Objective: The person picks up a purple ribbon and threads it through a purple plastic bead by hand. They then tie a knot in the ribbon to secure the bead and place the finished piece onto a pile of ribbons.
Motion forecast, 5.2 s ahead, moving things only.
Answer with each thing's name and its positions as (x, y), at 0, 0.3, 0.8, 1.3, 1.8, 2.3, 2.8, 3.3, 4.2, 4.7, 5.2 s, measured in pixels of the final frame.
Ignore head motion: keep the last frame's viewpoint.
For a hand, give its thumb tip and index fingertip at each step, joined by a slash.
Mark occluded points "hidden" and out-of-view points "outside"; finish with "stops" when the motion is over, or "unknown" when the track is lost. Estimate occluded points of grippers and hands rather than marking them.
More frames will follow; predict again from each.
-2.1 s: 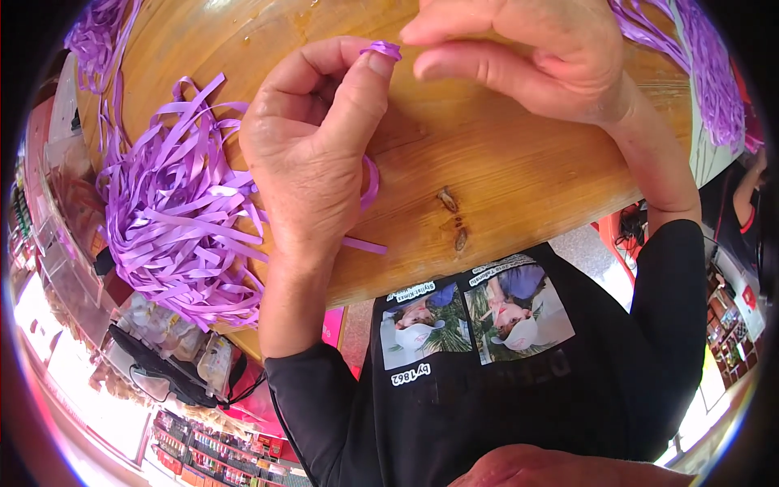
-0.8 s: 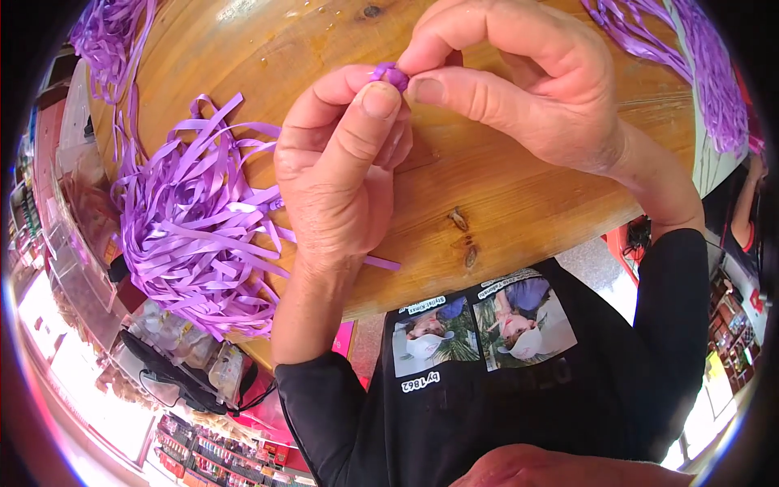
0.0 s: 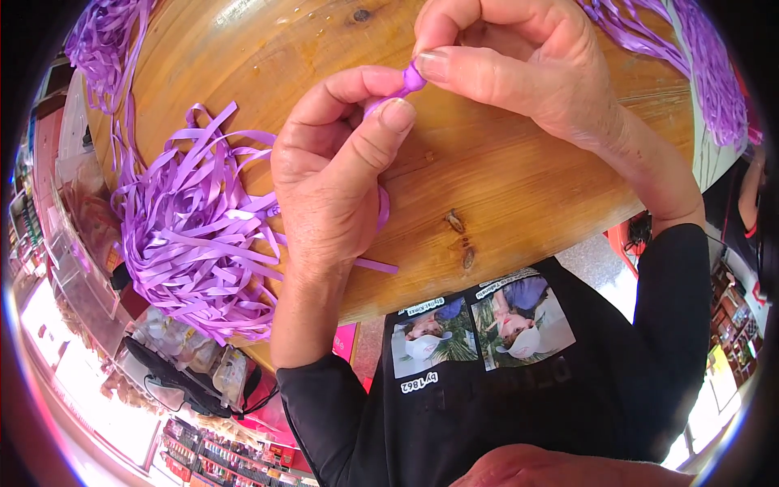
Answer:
purple ribbon with beads: (410, 80) (407, 79) (364, 119) (424, 87) (349, 102) (386, 138) (414, 61) (469, 10) (262, 71) (355, 122) (293, 195)
left hand: (392, 98)/(396, 70) (386, 94)/(389, 75) (396, 101)/(397, 81) (398, 118)/(391, 97) (330, 135)/(323, 110) (390, 144)/(381, 117) (163, 208)/(169, 195) (113, 291)/(118, 276) (115, 287)/(111, 268) (160, 213)/(165, 187) (276, 206)/(300, 184)
right hand: (460, 80)/(448, 68) (462, 102)/(449, 86) (476, 101)/(429, 51) (497, 68)/(470, 49) unknown

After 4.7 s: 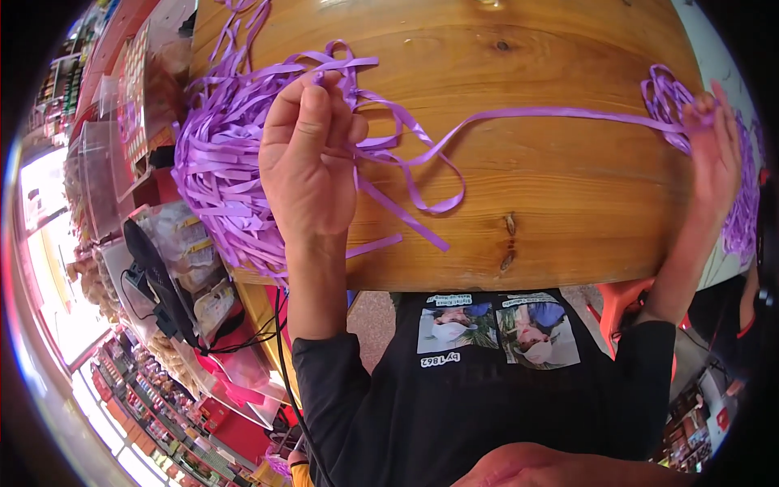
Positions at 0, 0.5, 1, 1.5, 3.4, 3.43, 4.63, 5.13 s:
purple ribbon with beads: (487, 116) (465, 127) (485, 153) (482, 135) (480, 135) (480, 135) (492, 161) (502, 178)
left hand: (303, 92)/(318, 76) (443, 130)/(458, 128) (477, 154)/(482, 161) (482, 144)/(479, 118) (464, 154)/(466, 138) (462, 154)/(465, 138) (496, 185)/(478, 155) (503, 203)/(481, 169)
right hand: (720, 115)/(707, 81) (519, 157)/(496, 81) (499, 171)/(493, 139) (532, 157)/(517, 105) (511, 151)/(497, 126) (511, 151)/(497, 126) (513, 187)/(500, 149) (530, 186)/(506, 156)

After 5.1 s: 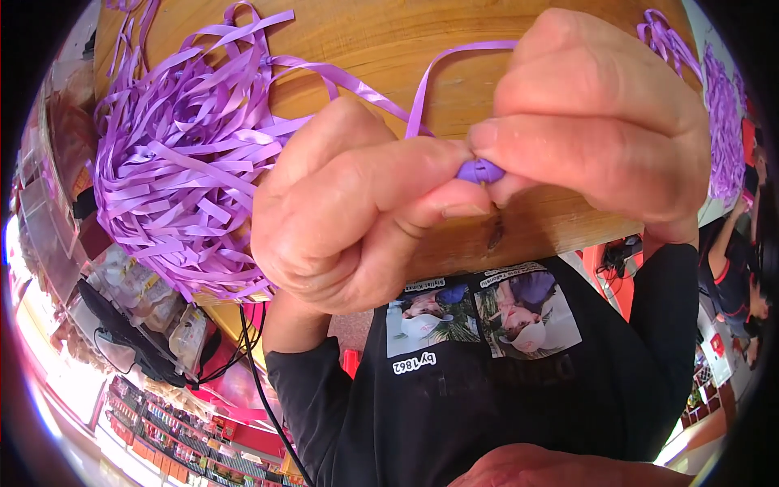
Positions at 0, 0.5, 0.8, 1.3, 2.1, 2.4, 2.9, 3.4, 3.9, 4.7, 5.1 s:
purple ribbon with beads: (478, 170) (485, 190) (482, 189) (471, 163) (474, 154) (471, 161) (438, 95) (462, 94) (436, 84) (439, 85) (427, 85)
left hand: (484, 210)/(443, 160) (492, 238)/(449, 177) (494, 241)/(454, 182) (486, 205)/(445, 149) (443, 165)/(447, 130) (482, 188)/(457, 141) (463, 151)/(460, 141) (444, 107)/(458, 113) (417, 107)/(393, 48) (411, 104)/(410, 56) (406, 101)/(402, 67)
right hand: (515, 170)/(487, 144) (536, 181)/(513, 154) (557, 172)/(549, 137) (574, 161)/(573, 117) (531, 175)/(512, 130) (553, 173)/(540, 126) (488, 149)/(463, 100) (517, 120)/(484, 79) (511, 98)/(478, 52) (487, 107)/(467, 56) (502, 110)/(469, 48)

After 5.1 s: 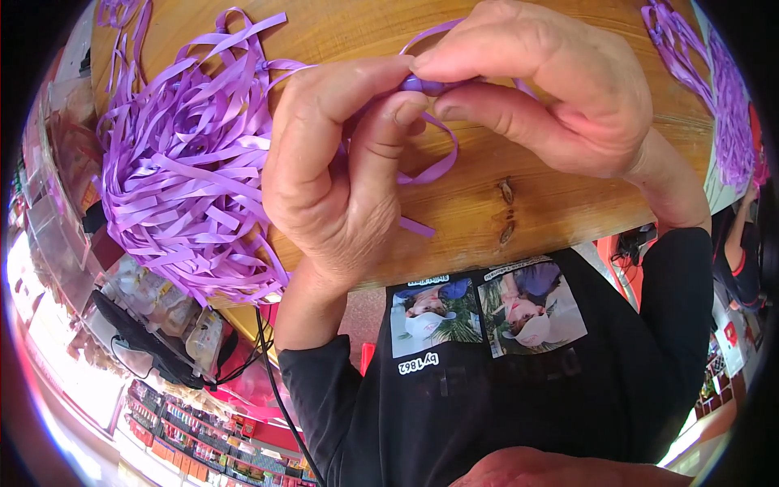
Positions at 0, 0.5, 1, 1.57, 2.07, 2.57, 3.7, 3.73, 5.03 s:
purple ribbon with beads: (421, 85) (432, 92) (444, 105) (459, 118) (446, 83) (444, 76) (448, 74) (444, 68) (438, 77)
left hand: (403, 101)/(395, 68) (423, 113)/(412, 79) (438, 117)/(433, 97) (421, 118)/(443, 104) (440, 99)/(430, 77) (440, 110)/(427, 73) (426, 88)/(437, 74) (421, 85)/(433, 72) (436, 99)/(424, 64)
right hand: (499, 107)/(460, 46) (502, 120)/(454, 74) (490, 126)/(479, 90) (453, 121)/(462, 93) (494, 97)/(469, 58) (489, 95)/(452, 48) (492, 98)/(458, 35) (493, 98)/(457, 33) (514, 89)/(458, 35)

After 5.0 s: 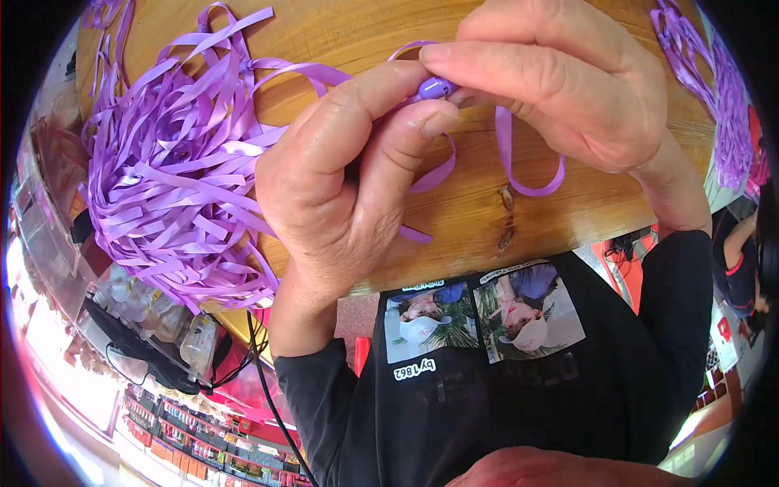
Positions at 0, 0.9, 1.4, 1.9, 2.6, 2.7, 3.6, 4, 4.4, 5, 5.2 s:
purple ribbon with beads: (435, 89) (469, 162) (468, 160) (494, 207) (439, 126) (440, 112) (459, 180) (478, 177) (453, 140) (438, 100) (444, 95)
left hand: (431, 110)/(419, 71) (471, 183)/(446, 136) (486, 193)/(442, 131) (487, 235)/(455, 183) (453, 146)/(426, 105) (451, 130)/(427, 96) (453, 191)/(441, 153) (467, 210)/(474, 162) (397, 136)/(443, 143) (386, 103)/(433, 93) (432, 108)/(434, 71)
right hand: (517, 104)/(460, 46) (506, 173)/(478, 144) (494, 183)/(466, 145) (519, 256)/(493, 211) (485, 155)/(441, 128) (477, 131)/(436, 113) (490, 209)/(498, 172) (509, 175)/(519, 158) (521, 213)/(520, 114) (502, 94)/(451, 3) (564, 96)/(556, 14)

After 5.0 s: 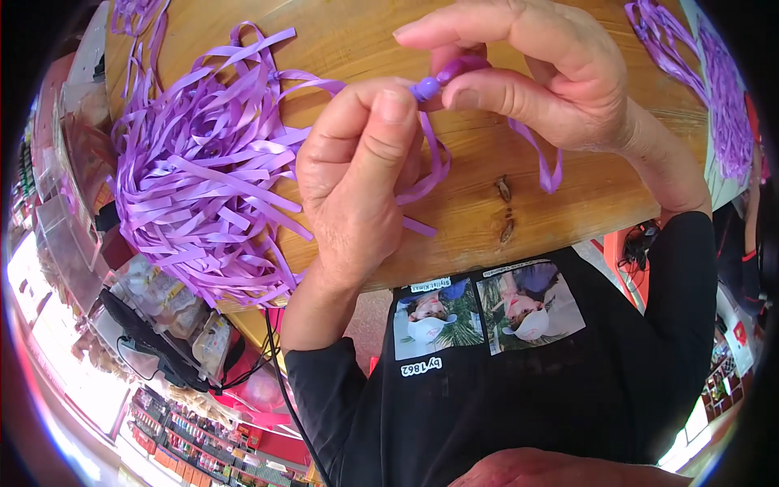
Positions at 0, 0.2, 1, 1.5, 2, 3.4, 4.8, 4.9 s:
purple ribbon with beads: (427, 89) (428, 80) (420, 145) (467, 150) (480, 158) (304, 131) (443, 184) (436, 181)
left hand: (389, 91)/(426, 88) (422, 93)/(425, 70) (416, 176)/(384, 131) (458, 172)/(442, 136) (456, 168)/(451, 148) (119, 291)/(122, 273) (331, 149)/(347, 104) (372, 143)/(385, 92)
right hand: (474, 79)/(431, 18) (514, 70)/(477, 9) (574, 124)/(562, 50) (517, 155)/(508, 121) (505, 166)/(503, 134) (664, 27)/(651, 10) (529, 158)/(542, 148) (522, 159)/(516, 124)

